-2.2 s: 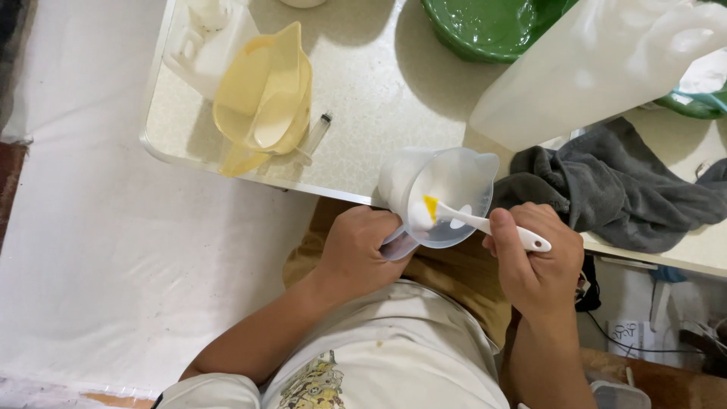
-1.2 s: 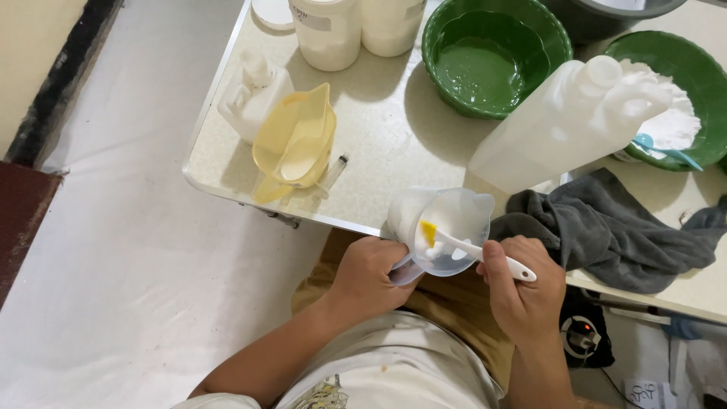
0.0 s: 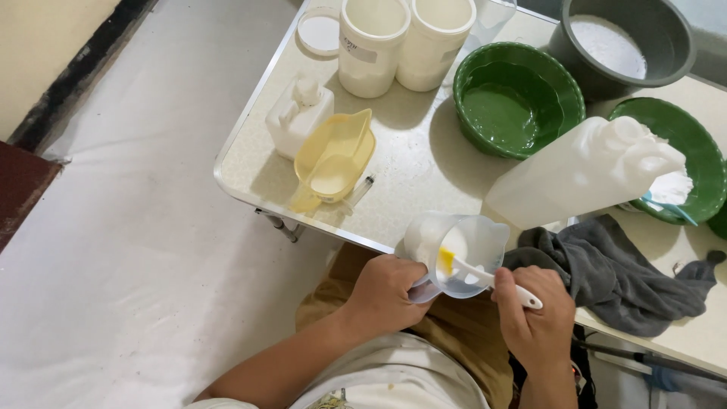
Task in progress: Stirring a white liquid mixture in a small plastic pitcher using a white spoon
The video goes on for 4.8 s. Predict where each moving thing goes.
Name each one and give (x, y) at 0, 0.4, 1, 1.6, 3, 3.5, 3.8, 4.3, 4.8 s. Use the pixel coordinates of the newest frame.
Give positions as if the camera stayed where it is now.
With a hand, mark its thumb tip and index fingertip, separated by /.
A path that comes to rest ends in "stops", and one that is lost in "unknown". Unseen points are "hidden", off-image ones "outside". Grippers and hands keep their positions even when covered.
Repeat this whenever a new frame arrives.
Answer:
white spoon with yellow tip: (487, 278) (483, 280) (497, 261) (492, 274) (488, 269) (488, 263) (492, 267) (495, 272) (495, 263)
right hand: (506, 270)/(500, 307) (497, 275)/(490, 306) (509, 265)/(501, 295) (507, 269)/(499, 307) (499, 272)/(495, 295) (497, 266)/(493, 286) (507, 269)/(492, 286) (512, 263)/(502, 301) (511, 257)/(496, 292)

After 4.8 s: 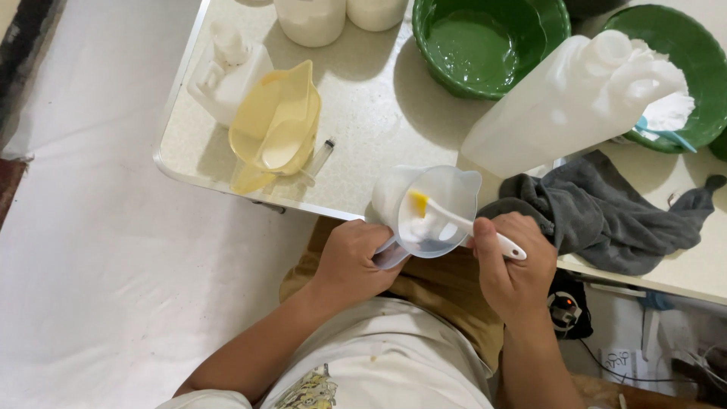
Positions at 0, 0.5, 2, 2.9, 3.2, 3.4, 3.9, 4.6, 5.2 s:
clear plastic pitcher: (426, 209) (423, 208) (421, 210) (391, 205) (391, 206) (392, 208) stops
white spoon with yellow tip: (466, 225) (465, 234) (453, 228) (435, 211) (433, 208) (427, 231) (436, 225) (432, 231) (438, 219)
left hand: (406, 245)/(376, 265) (405, 246)/(375, 264) (406, 248)/(369, 261) (358, 246)/(336, 251) (365, 242)/(332, 253) (370, 244)/(338, 254) (379, 247)/(346, 258) stops
right hand: (482, 217)/(469, 255) (477, 221)/(471, 262) (464, 226)/(468, 261) (449, 209)/(448, 244) (445, 213)/(442, 238) (437, 225)/(438, 260) (450, 224)/(444, 253) (446, 227)/(440, 260) (448, 220)/(441, 244)

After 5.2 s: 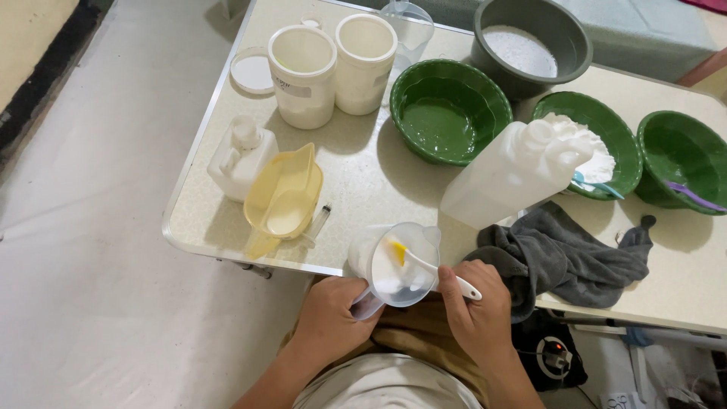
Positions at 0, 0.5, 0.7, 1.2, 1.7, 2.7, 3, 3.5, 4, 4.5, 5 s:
clear plastic pitcher: (395, 264) (393, 263) (395, 261) (404, 263) (407, 266) stops
white spoon with yellow tip: (434, 270) (430, 279) (434, 274) (442, 277) (440, 281) (440, 281) (433, 287) (451, 280) (445, 289) (443, 292) (447, 272)
left hand: (382, 302)/(348, 313) (380, 300)/(350, 312) (382, 300)/(351, 311) (392, 301)/(366, 314) (400, 303)/(375, 315) (399, 306)/(369, 319) stops
right hand: (443, 271)/(439, 293) (439, 273)/(440, 303) (447, 269)/(444, 296) (455, 271)/(455, 300) (453, 274)/(450, 301) (453, 277)/(457, 302) (438, 285)/(442, 293) (459, 272)/(465, 296) (452, 278)/(457, 311) (451, 286)/(453, 310) (456, 272)/(455, 297)

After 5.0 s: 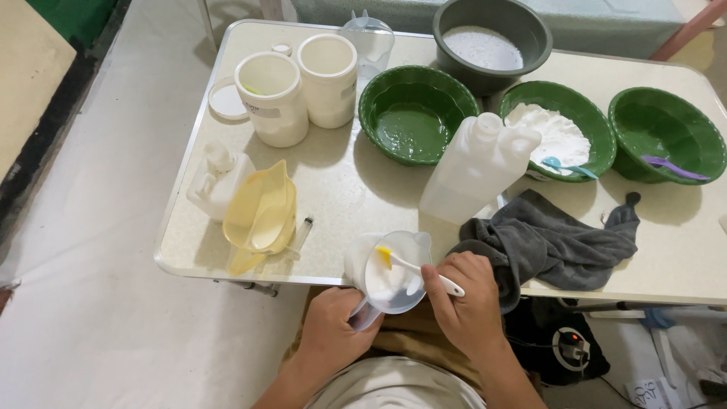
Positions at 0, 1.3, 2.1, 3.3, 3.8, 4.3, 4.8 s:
white spoon with yellow tip: (418, 269) (422, 272) (416, 279) (411, 292) (412, 285) (424, 288) (407, 280)
right hand: (425, 269)/(430, 293) (429, 269)/(431, 295) (422, 276)/(433, 299) (415, 286)/(427, 311) (418, 279)/(432, 305) (428, 278)/(441, 306) (412, 274)/(416, 299)

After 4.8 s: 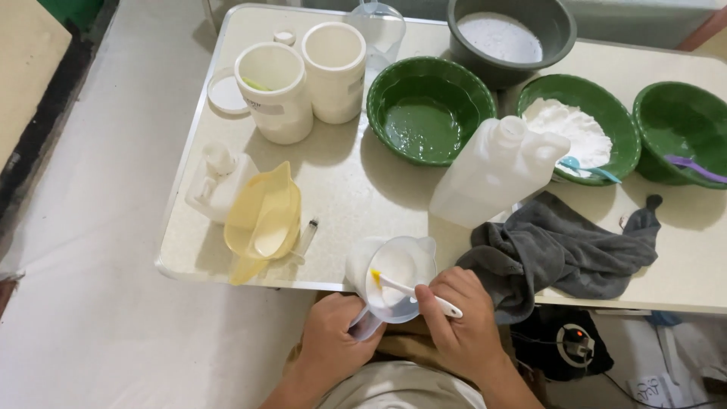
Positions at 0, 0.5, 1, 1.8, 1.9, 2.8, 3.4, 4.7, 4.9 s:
white spoon with yellow tip: (415, 293) (410, 273) (426, 276) (417, 275) (428, 275) (420, 278) (429, 269) (427, 291) (431, 288)
left hand: (385, 315)/(358, 330) (382, 312)/(349, 329) (382, 313)/(351, 331) (383, 314)/(354, 332) (382, 313)/(352, 333) (372, 299)/(355, 330) (378, 305)/(362, 334) (381, 317)/(357, 334) (381, 317)/(357, 334)
right hand: (421, 289)/(424, 313) (410, 276)/(420, 289) (431, 272)/(442, 296) (419, 277)/(428, 289) (433, 268)/(447, 296) (425, 265)/(437, 303) (434, 264)/(441, 293) (434, 282)/(434, 310) (438, 275)/(447, 314)

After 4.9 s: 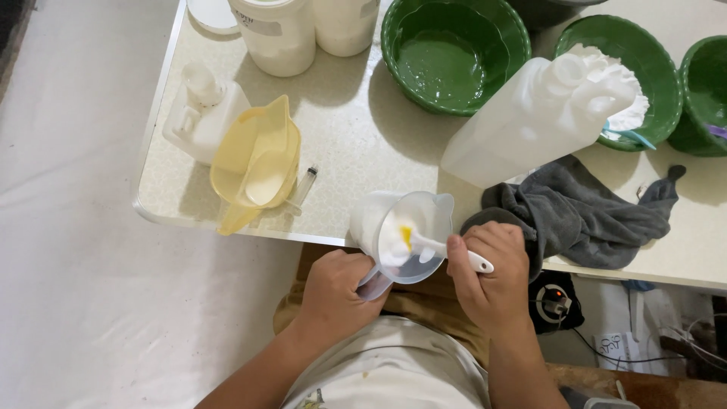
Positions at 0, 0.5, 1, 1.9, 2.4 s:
clear plastic pitcher: (402, 235) (403, 236) (403, 235) (399, 220) (388, 186)
white spoon with yellow tip: (444, 249) (442, 246) (446, 253) (441, 229) (426, 186)
left hand: (384, 274)/(358, 291) (384, 274)/(356, 292) (385, 273)/(357, 291) (396, 260)/(372, 274) (383, 247)/(343, 207)
right hand: (455, 236)/(458, 277) (453, 242)/(445, 266) (457, 239)/(457, 282) (450, 234)/(467, 269) (503, 296)/(511, 303)

